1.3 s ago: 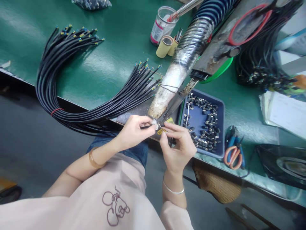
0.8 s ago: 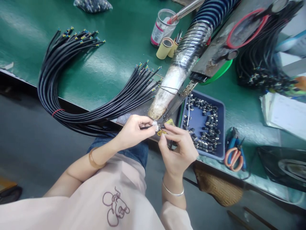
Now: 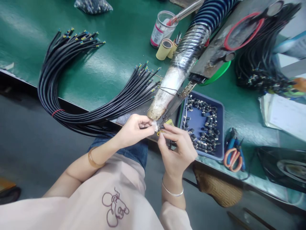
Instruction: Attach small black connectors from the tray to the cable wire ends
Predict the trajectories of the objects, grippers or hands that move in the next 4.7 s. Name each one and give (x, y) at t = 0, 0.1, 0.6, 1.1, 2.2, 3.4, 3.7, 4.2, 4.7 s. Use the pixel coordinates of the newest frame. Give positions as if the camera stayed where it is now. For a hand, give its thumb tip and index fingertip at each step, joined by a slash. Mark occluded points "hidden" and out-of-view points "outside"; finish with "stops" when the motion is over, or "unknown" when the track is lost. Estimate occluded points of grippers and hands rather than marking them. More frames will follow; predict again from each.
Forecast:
black cable with colored wire ends: (144, 127) (143, 127) (144, 129) (144, 128) (139, 140) (134, 136) (141, 139) (143, 137) (141, 133)
small black connector: hidden hidden hidden hidden hidden hidden (209, 104) (203, 118) (165, 139)
thin silver solder wire: (186, 114) (190, 114) (186, 115) (185, 114) (196, 121) (184, 117) stops
left hand: (158, 131)/(155, 134) (158, 132)/(154, 135) (156, 132)/(154, 135) (155, 129)/(156, 132) (148, 141)/(144, 143) (150, 144)/(142, 142) (157, 152)/(150, 146) (161, 149)/(150, 147) (159, 140)/(150, 134)
right hand: (160, 133)/(161, 136) (160, 134)/(160, 139) (160, 132)/(161, 136) (160, 131)/(161, 134) (196, 153)/(209, 152) (191, 126)/(195, 130) (207, 106)/(211, 108) (202, 118)/(208, 122) (164, 143)/(166, 150)

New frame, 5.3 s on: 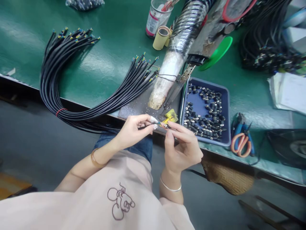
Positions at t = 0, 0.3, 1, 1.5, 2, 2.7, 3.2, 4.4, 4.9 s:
black cable with colored wire ends: (144, 127) (144, 125) (144, 126) (146, 126) (145, 123) (146, 120) (147, 120) (147, 123) (143, 126)
small black connector: (165, 126) (162, 128) (170, 127) (165, 126) (162, 123) (164, 120) (163, 119) (163, 121) (163, 124)
left hand: (157, 127)/(155, 129) (159, 127)/(158, 126) (162, 132)/(153, 128) (163, 130)/(152, 129) (158, 124)/(152, 127) (158, 119)/(154, 125) (157, 119)/(155, 124) (157, 122)/(153, 127) (157, 127)/(152, 129)
right hand: (166, 131)/(167, 131) (162, 131)/(163, 132) (169, 131)/(172, 132) (166, 130)/(167, 131) (162, 127)/(162, 130) (163, 124)/(163, 128) (161, 123)/(161, 124) (162, 126)/(163, 128) (166, 126)/(164, 123)

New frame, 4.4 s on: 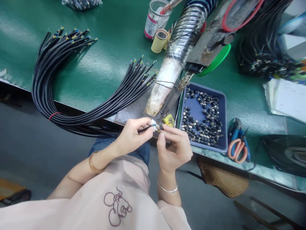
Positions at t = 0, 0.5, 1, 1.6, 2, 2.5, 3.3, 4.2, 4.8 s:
black cable with colored wire ends: (144, 129) (140, 132) (140, 133) (142, 135) (142, 136) (138, 132) (139, 131) stops
small black connector: (161, 127) (160, 131) (157, 131) (159, 133) (156, 136) (154, 136) (158, 131) (159, 129) (159, 128)
thin silver solder wire: (177, 109) (179, 112) (178, 113) (177, 114) (172, 116) (180, 115) (177, 112) stops
left hand: (154, 129)/(150, 134) (154, 134)/(149, 136) (152, 132)/(149, 136) (152, 133)/(153, 138) (150, 136)/(151, 141) (153, 138)/(147, 140) (152, 133)/(150, 133) (154, 130)/(150, 132) (155, 131)/(149, 134)
right hand: (159, 132)/(160, 135) (163, 133)/(161, 130) (160, 136)/(158, 130) (157, 133)/(158, 135) (155, 136)/(152, 140) (157, 141)/(151, 136) (159, 134)/(159, 137) (158, 132)/(158, 134) (159, 131)/(159, 133)

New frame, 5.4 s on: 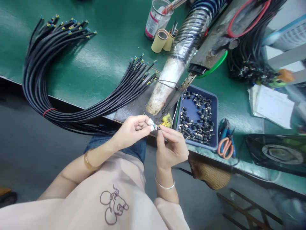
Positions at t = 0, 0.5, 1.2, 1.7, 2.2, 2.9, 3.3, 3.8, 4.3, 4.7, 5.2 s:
black cable with colored wire ends: (141, 127) (143, 123) (144, 119) (143, 124) (143, 120) (142, 125) (142, 125) (143, 124) stops
small black connector: (159, 128) (161, 125) (161, 122) (160, 124) (160, 122) (160, 126) (160, 125) stops
thin silver solder wire: (175, 111) (177, 111) (178, 109) (178, 110) (178, 110) (177, 111) (177, 110) (177, 110) (180, 108) (179, 109) (178, 109)
left hand: (156, 130)/(151, 131) (161, 127)/(152, 127) (162, 125)/(155, 123) (159, 127)/(153, 127) (157, 123)/(154, 125) (156, 126)/(152, 130) (155, 125)/(154, 130) (154, 124)/(151, 129) (156, 122)/(151, 128) stops
right hand: (158, 130)/(159, 132) (159, 128)/(161, 132) (158, 127)/(160, 130) (159, 129)/(160, 131) (158, 126)/(159, 129) (159, 128)/(159, 132) (159, 128)/(160, 133) (158, 127)/(159, 131) (158, 124)/(159, 126) (158, 126)/(158, 130) (158, 127)/(159, 130)

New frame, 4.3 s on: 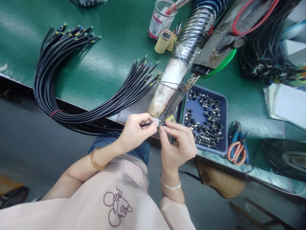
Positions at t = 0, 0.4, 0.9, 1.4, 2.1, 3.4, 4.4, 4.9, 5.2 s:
black cable with colored wire ends: (145, 124) (145, 124) (145, 125) (144, 126) (141, 132) (143, 133) (147, 137) (141, 135) (140, 135)
small black connector: (163, 124) (163, 125) (162, 125) (160, 127) (159, 137) (161, 132) (163, 137) stops
thin silver solder wire: (184, 110) (183, 111) (182, 111) (180, 113) (181, 118) (185, 113) (182, 116) (178, 118) (180, 117)
left hand: (158, 124)/(154, 130) (158, 125)/(156, 128) (158, 125)/(156, 129) (156, 127)/(154, 132) (153, 132)/(151, 134) (152, 132)/(149, 138) (153, 139)/(162, 140) (155, 136)/(152, 138) (154, 135)/(152, 137)
right hand: (161, 126)/(162, 128) (160, 128)/(161, 132) (160, 129)/(162, 132) (159, 131)/(158, 135) (176, 143)/(176, 142) (159, 138)/(155, 132) (160, 136)/(161, 141) (156, 139)/(152, 139) (162, 142)/(158, 136)

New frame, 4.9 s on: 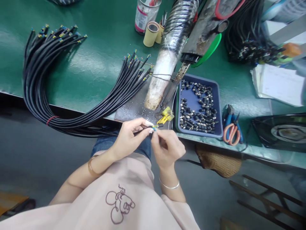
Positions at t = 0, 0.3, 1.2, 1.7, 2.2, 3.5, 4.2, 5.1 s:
black cable with colored wire ends: (140, 130) (140, 131) (142, 133) (140, 130) (141, 129) (141, 130) (143, 128) (143, 124)
small black connector: (159, 130) (161, 129) (161, 132) (161, 128) (161, 126) (161, 129) (161, 126) (161, 122)
thin silver solder wire: (174, 109) (175, 107) (173, 109) (174, 105) (171, 108) (172, 108) (171, 108) (174, 116)
left hand: (154, 129)/(151, 131) (153, 129)/(151, 131) (154, 133)/(151, 136) (154, 131)/(152, 133) (152, 127)/(152, 130) (154, 130)/(155, 134) (152, 126)/(153, 132) (155, 123)/(155, 125)
right hand: (156, 132)/(152, 133) (162, 134)/(157, 129) (163, 132)/(159, 126) (159, 127)/(156, 128) (160, 126)/(156, 125) (161, 128)/(158, 130) (161, 127)/(157, 126) (191, 131)/(199, 124)

